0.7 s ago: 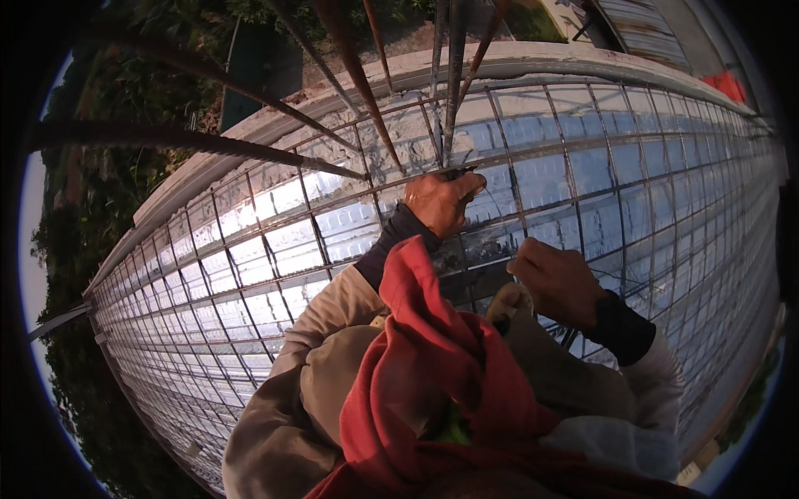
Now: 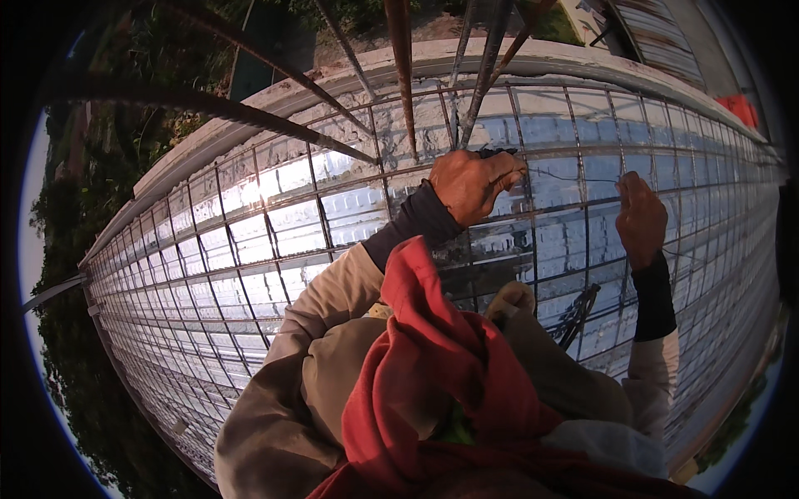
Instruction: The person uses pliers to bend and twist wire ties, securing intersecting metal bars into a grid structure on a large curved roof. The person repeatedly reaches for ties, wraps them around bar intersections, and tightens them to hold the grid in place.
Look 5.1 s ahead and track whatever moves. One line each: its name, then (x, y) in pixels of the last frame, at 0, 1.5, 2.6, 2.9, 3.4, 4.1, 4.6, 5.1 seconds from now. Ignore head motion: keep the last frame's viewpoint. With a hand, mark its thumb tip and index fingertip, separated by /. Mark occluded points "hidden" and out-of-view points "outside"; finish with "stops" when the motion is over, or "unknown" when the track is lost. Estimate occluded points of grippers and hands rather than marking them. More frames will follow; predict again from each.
small dark pliers: (494, 153) (500, 199) (488, 194) (493, 177) (517, 209) (493, 199) (486, 199) (494, 221)
thin tie wire: (574, 178) (535, 242) hidden hidden hidden (542, 251) (537, 230) (533, 227)
left hand: (517, 177)/(523, 167) (496, 220)/(519, 211) (493, 208)/(505, 213) (503, 193)/(503, 193) (519, 226)/(519, 227) (509, 232)/(511, 227) (481, 221)/(501, 218) (496, 194)/(502, 196)
right hand: (630, 187)/(627, 184) (564, 271)/(564, 263) (579, 224)/(590, 212) (562, 270)/(564, 260) (547, 258)/(550, 249) (571, 279)/(566, 265) (573, 247)/(566, 238) (571, 266)/(561, 249)

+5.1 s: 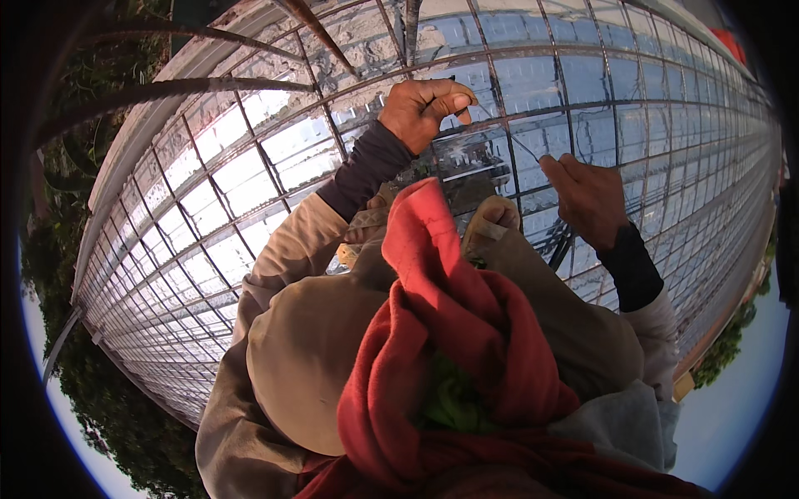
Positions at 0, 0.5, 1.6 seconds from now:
small dark pliers: (465, 132) (475, 155) (370, 63)
left hand: (463, 100)/(473, 103) (477, 150)/(481, 146) (404, 81)/(401, 62)
right hand: (562, 182)/(549, 162) (537, 134)/(534, 125) (518, 128)/(515, 122)

